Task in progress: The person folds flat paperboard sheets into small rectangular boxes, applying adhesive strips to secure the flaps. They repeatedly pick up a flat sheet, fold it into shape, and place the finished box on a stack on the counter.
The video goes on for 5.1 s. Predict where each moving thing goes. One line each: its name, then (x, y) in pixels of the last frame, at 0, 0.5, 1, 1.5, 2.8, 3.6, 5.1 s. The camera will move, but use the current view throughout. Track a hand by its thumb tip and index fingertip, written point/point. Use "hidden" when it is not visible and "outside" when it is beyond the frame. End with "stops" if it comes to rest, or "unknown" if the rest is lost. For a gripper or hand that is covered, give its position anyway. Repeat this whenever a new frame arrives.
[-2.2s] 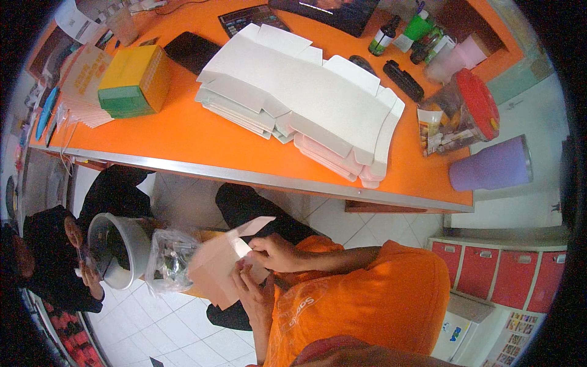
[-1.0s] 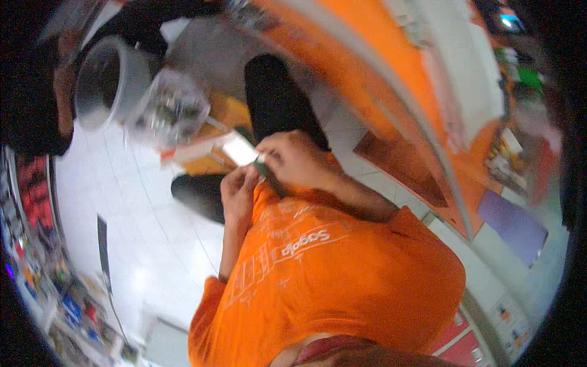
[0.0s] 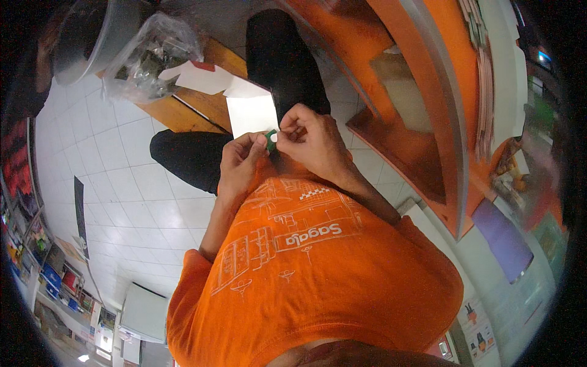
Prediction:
printed paperboard box sheet: (240, 101) (242, 105) (248, 103) (243, 106) (230, 93) (259, 114) (248, 87)
left hand: (264, 138)/(269, 147) (265, 136)/(271, 137) (267, 138)/(270, 136) (274, 141)/(274, 128) (237, 116)/(213, 101) (241, 101)/(241, 97) (250, 105)/(247, 99)
right hand: (280, 136)/(289, 127) (279, 140)/(286, 132) (278, 140)/(287, 134) (270, 149)/(298, 132) (272, 108)/(266, 87) (288, 90)/(289, 81) (263, 132)/(281, 108)

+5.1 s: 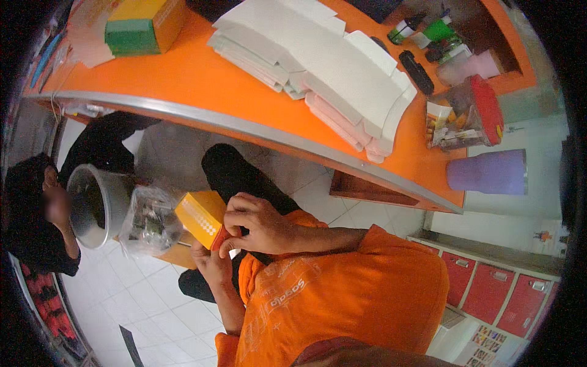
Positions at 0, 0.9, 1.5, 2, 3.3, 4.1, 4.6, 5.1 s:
printed paperboard box sheet: (209, 225) (196, 241) (200, 255) (187, 250) (194, 248) (212, 236) (223, 234) (222, 244)
left hand: (219, 234)/(217, 231) (226, 238)/(216, 232) (210, 247)/(204, 244) (195, 246)/(197, 248) (198, 240)/(183, 236) (253, 253)/(240, 242) (254, 252)/(255, 253) (253, 252)/(259, 254)
right hand: (227, 249)/(230, 230) (224, 236)/(214, 223) (227, 246)/(208, 236) (212, 248)/(199, 240) (206, 253)/(214, 231) (232, 227)/(240, 224) (258, 234)/(252, 225) (263, 243)/(262, 243)

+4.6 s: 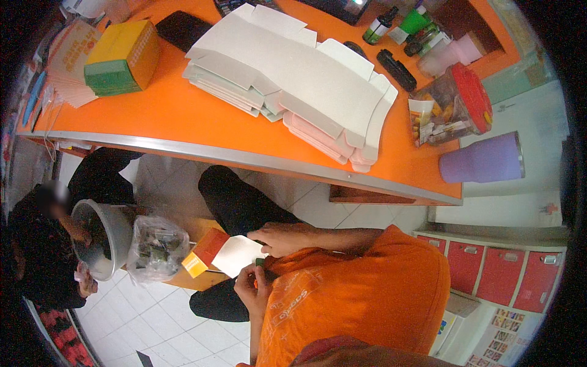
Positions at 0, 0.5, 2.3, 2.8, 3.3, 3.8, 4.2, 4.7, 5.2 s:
printed paperboard box sheet: (227, 253) (226, 263) (223, 242) (213, 251) (209, 255) (202, 248) (204, 256) (205, 261) (218, 259)
left hand: (259, 268)/(259, 268) (258, 268)/(263, 269) (255, 266)/(252, 261) (250, 257)/(246, 257) (245, 256)/(240, 253) (180, 268)/(174, 255) (197, 261)/(192, 257) (190, 264)/(190, 259) (215, 252)/(209, 249)
right hand: (260, 250)/(254, 241) (265, 258)/(265, 258) (259, 260)/(262, 260) (251, 256)/(257, 253) (247, 263)/(256, 249) (231, 270)/(217, 254) (222, 251)/(208, 245) (218, 251)/(209, 245) (224, 244)/(221, 237)

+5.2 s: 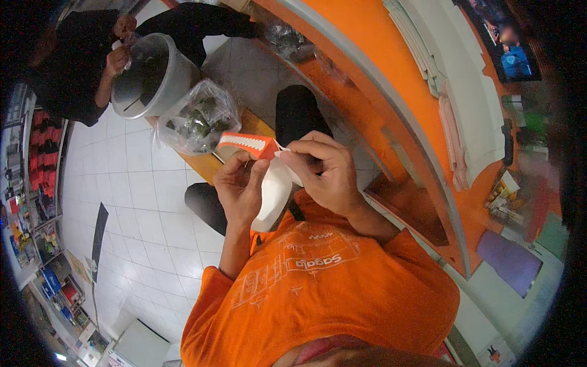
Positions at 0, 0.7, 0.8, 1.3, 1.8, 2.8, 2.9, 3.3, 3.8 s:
printed paperboard box sheet: (266, 170) (252, 170) (252, 164) (249, 157) (253, 154) (281, 205) (283, 203) (284, 199) (274, 186)
left hand: (267, 161)/(262, 155) (243, 157)/(245, 149) (243, 156)/(245, 150) (245, 152)/(246, 147) (246, 164)/(246, 161) (226, 173)/(233, 147) (231, 170)/(243, 157) (236, 159)/(242, 163) (243, 167)/(247, 159)
right hand: (287, 159)/(287, 151) (263, 168)/(262, 161) (266, 165)/(265, 157) (264, 171)/(264, 162) (265, 182)/(271, 167) (275, 165)/(268, 158) (276, 158)/(272, 153) (268, 151)/(280, 162) (285, 155)/(286, 161)

